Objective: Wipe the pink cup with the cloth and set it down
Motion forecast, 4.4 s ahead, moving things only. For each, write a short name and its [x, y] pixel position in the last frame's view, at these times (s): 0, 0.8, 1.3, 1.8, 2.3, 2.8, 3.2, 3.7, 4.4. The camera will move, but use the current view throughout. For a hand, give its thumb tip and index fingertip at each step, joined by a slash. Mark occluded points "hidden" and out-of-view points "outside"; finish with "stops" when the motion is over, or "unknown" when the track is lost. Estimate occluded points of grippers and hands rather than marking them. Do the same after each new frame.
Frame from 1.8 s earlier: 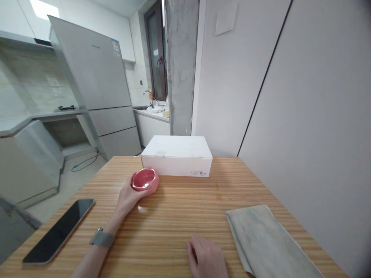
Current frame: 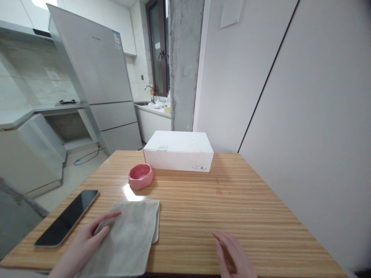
pink faceted cup: [141, 177] [141, 177] [141, 177] [141, 177] [141, 177] [141, 177] [141, 177] [141, 175] [155, 176]
light grey cloth: [125, 237] [111, 232] stops
left hand: [110, 225]/[117, 214] [177, 228]/[179, 235] [177, 228]/[178, 238] [177, 230]/[177, 239] [176, 229]/[178, 239] [176, 229]/[178, 239] [177, 231]/[179, 239] [147, 180]/[135, 163] [159, 182]/[150, 167]
right hand: [219, 247]/[213, 236] [194, 228]/[195, 238] stops

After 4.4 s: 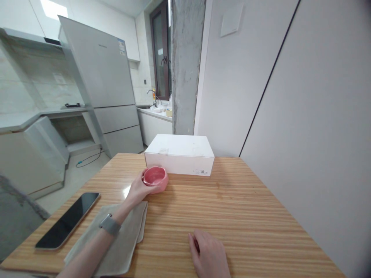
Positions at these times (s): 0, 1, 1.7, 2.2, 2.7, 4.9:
pink faceted cup: [156, 179] [182, 183] [182, 184] [182, 184] [182, 184] [182, 189]
light grey cloth: [114, 239] [114, 239] [115, 250] [148, 241] [189, 230] [193, 195]
left hand: [160, 186]/[151, 170] [185, 194]/[173, 169] outside/[132, 246] unknown
right hand: [193, 235]/[194, 246] [193, 234]/[194, 246] [193, 235]/[194, 248] [192, 234]/[195, 249] [212, 214]/[193, 219] [190, 207]/[182, 199]

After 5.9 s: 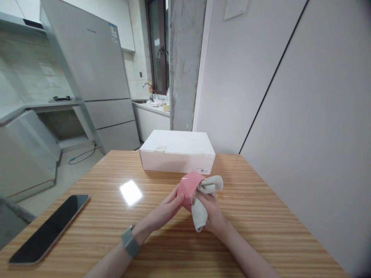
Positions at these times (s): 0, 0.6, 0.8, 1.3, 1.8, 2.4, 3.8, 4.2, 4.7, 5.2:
pink faceted cup: [189, 190] [185, 197] [189, 192] [179, 203] [187, 193] [191, 191] [187, 192] [184, 195] [190, 190] [185, 195]
light grey cloth: [203, 199] [198, 206] [205, 198] [193, 214] [203, 203] [206, 198] [202, 200] [198, 205] [207, 196] [196, 209]
left hand: [183, 192]/[191, 183] [179, 187]/[189, 188] [183, 191]/[193, 186] [180, 183]/[187, 189] [179, 184]/[190, 183] [186, 194]/[195, 184] [183, 188]/[191, 185] [178, 184]/[187, 186] [186, 192]/[192, 181] [184, 186]/[190, 186]
right hand: [193, 209]/[187, 195] [190, 216]/[184, 203] [197, 207]/[188, 192] [185, 221]/[180, 212] [194, 214]/[186, 196] [196, 207]/[188, 190] [193, 209]/[186, 196] [192, 217]/[183, 200] [196, 203]/[189, 192] [190, 219]/[182, 203]

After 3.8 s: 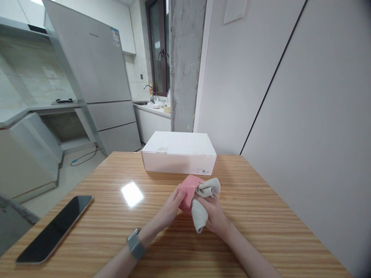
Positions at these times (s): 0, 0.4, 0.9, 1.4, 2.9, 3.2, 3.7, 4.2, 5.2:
pink faceted cup: [189, 192] [186, 195] [192, 191] [187, 195] [186, 202] [186, 196] [190, 196] [187, 191] [186, 193]
light grey cloth: [203, 200] [200, 205] [209, 196] [198, 209] [204, 190] [202, 191] [201, 182] [203, 185] [201, 186]
left hand: [185, 188]/[192, 185] [180, 184]/[189, 187] [189, 192]/[194, 182] [186, 187]/[192, 186] [177, 180]/[190, 186] [175, 178]/[187, 180] [177, 180]/[188, 185] [181, 184]/[188, 183] [177, 182]/[188, 179]
right hand: [195, 209]/[188, 196] [194, 217]/[185, 201] [198, 203]/[191, 192] [193, 219]/[184, 203] [200, 185]/[191, 183] [198, 186]/[194, 182] [199, 178]/[196, 177] [200, 183]/[196, 180] [197, 185]/[194, 181]

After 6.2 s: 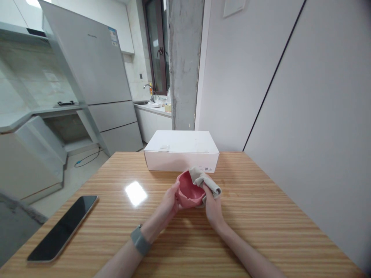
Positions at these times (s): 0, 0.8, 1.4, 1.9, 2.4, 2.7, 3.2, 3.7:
pink faceted cup: [190, 191] [189, 188] [192, 199] [190, 187] [192, 198] [190, 188] [195, 198] [193, 193]
left hand: [181, 180]/[190, 178] [183, 182]/[190, 182] [182, 181]/[190, 185] [183, 181]/[190, 177] [182, 183]/[189, 186] [183, 184]/[190, 179] [186, 188]/[190, 194] [180, 180]/[192, 182]

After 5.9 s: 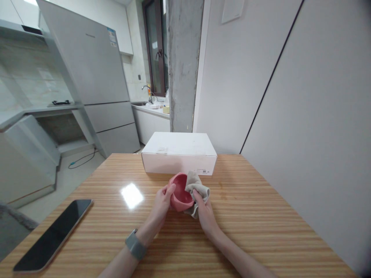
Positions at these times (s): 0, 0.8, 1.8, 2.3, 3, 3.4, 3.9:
pink faceted cup: [181, 192] [189, 201] [188, 194] [185, 194] [184, 188] [185, 197] [190, 205]
left hand: [176, 184]/[182, 187] [182, 189]/[184, 195] [183, 188]/[185, 189] [179, 186]/[180, 189] [177, 183]/[183, 183] [179, 185]/[183, 191] [183, 190]/[188, 194]
right hand: [195, 189]/[191, 187] [198, 187]/[195, 188] [200, 187]/[198, 179] [198, 187]/[196, 180] [200, 187]/[199, 182] [199, 188]/[196, 186] [201, 189]/[199, 187]

